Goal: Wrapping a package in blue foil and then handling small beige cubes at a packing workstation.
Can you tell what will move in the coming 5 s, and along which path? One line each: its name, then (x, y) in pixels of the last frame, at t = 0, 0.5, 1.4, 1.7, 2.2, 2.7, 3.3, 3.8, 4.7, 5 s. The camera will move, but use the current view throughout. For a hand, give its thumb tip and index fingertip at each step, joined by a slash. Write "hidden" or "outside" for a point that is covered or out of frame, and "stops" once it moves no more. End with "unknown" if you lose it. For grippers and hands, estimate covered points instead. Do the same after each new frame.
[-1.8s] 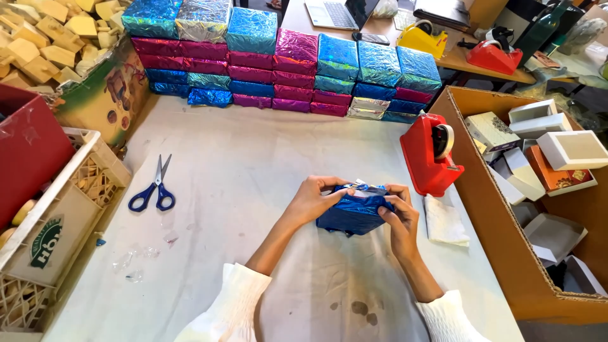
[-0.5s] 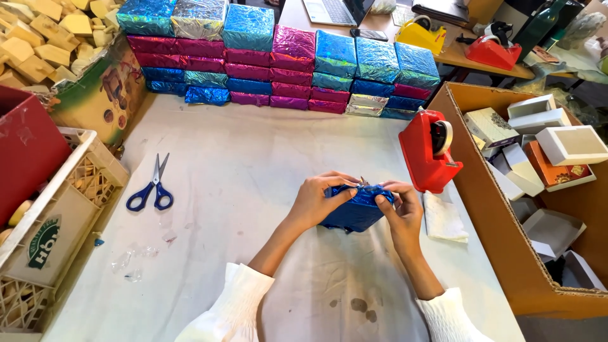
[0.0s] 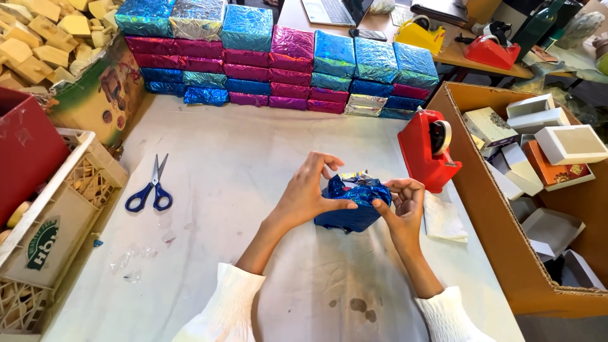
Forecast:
left hand: (354, 207)/(340, 166) (355, 197)/(351, 191) (331, 184)/(330, 169) (346, 191)/(340, 169) (344, 187)/(353, 173) (351, 194)/(357, 172) (359, 201)/(360, 184) (358, 198)/(350, 194) (358, 198)/(364, 171) (361, 202)/(362, 185)
right hand: (374, 201)/(398, 183) (374, 203)/(402, 182) (369, 206)/(376, 201) (369, 207)/(375, 204) (368, 205)/(370, 198) (371, 205)/(375, 201) (372, 202)/(369, 204) (370, 198)/(373, 182) (368, 203)/(363, 195) (368, 202)/(366, 195)

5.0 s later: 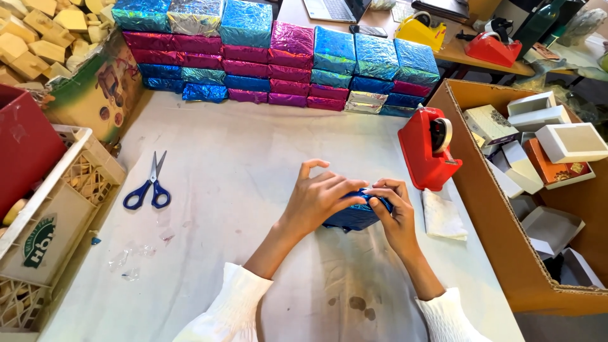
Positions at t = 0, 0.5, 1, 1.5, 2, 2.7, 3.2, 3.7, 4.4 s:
piece of clear tape: hidden hidden hidden hidden hidden hidden (449, 141) (451, 153) (444, 182)
left hand: (363, 200)/(365, 183) (356, 192)/(351, 173) (354, 191)/(353, 179) (352, 186)/(354, 177) (353, 184)/(348, 180) stops
right hand: (370, 201)/(368, 193) (369, 202)/(370, 198) (374, 198)/(381, 176) (382, 196)/(383, 189) (463, 152)/(459, 147) (453, 149)/(451, 152) (456, 145)/(454, 141) (455, 160)/(474, 153) (440, 187)/(449, 187)

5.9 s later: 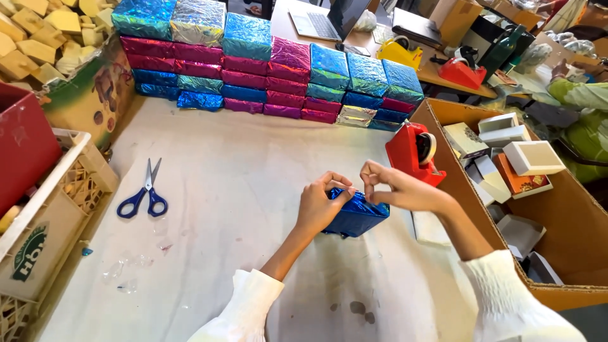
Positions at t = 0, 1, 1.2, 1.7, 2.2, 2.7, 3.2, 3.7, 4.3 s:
right hand: (371, 200)/(367, 187) (363, 206)/(361, 187) (365, 206)/(365, 184) (372, 180)/(381, 177) (370, 196)/(372, 194) (372, 195)/(373, 196) (368, 195)/(370, 199) (378, 179)/(376, 178) (381, 232)/(385, 182)

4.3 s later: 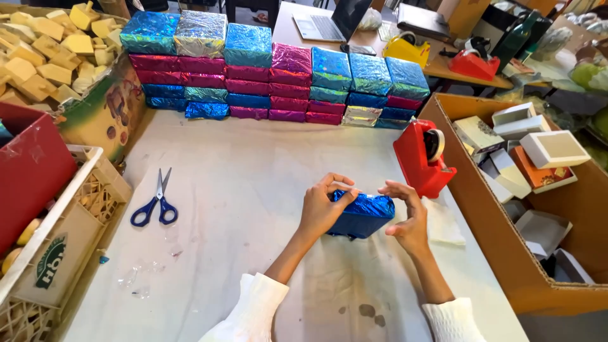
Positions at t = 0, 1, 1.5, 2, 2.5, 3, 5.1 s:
blue foil-wrapped package: (361, 215) (376, 187) (314, 134) (330, 76) (302, 55) stops
left hand: (357, 191)/(349, 185) (364, 201)/(333, 178) (305, 159)/(302, 154) (327, 86)/(324, 95) (350, 70)/(322, 49) (323, 76)/(332, 49) unknown
right hand: (385, 232)/(390, 182) (406, 194)/(397, 195) (401, 199)/(386, 197) (377, 217)/(379, 206) (374, 212)/(374, 203) (371, 215)/(371, 204) (377, 202)/(376, 195)

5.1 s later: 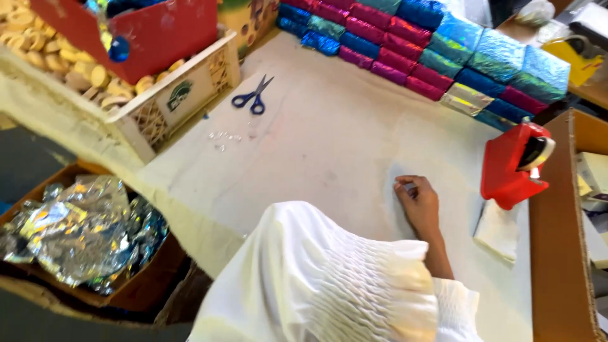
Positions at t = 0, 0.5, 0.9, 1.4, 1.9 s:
white cloth: (498, 231) (498, 231) (498, 231) (498, 231) (378, 209)
right hand: (397, 186)/(399, 179) (361, 202)/(363, 195) (365, 201)/(366, 194) (437, 209)/(447, 204) (388, 208)/(387, 197)

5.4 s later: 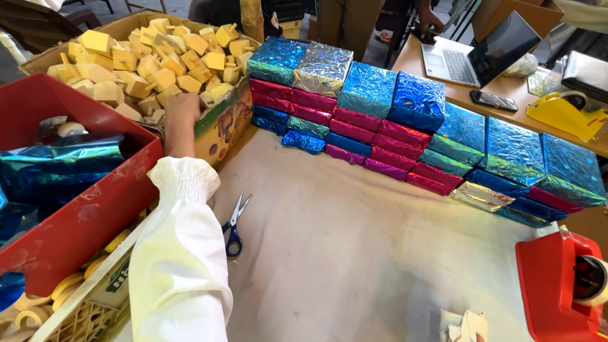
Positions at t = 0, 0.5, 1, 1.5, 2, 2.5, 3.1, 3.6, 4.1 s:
small beige wooden cube: hidden hidden (197, 89) (412, 288) outside outside outside stops
small beige wooden cube: hidden hidden hidden hidden outside (372, 341) (364, 337) stops
left hand: (197, 105)/(196, 105) (202, 104)/(208, 103) (209, 98)/(189, 79) (404, 292)/(394, 259) outside outside/(417, 333) outside stops

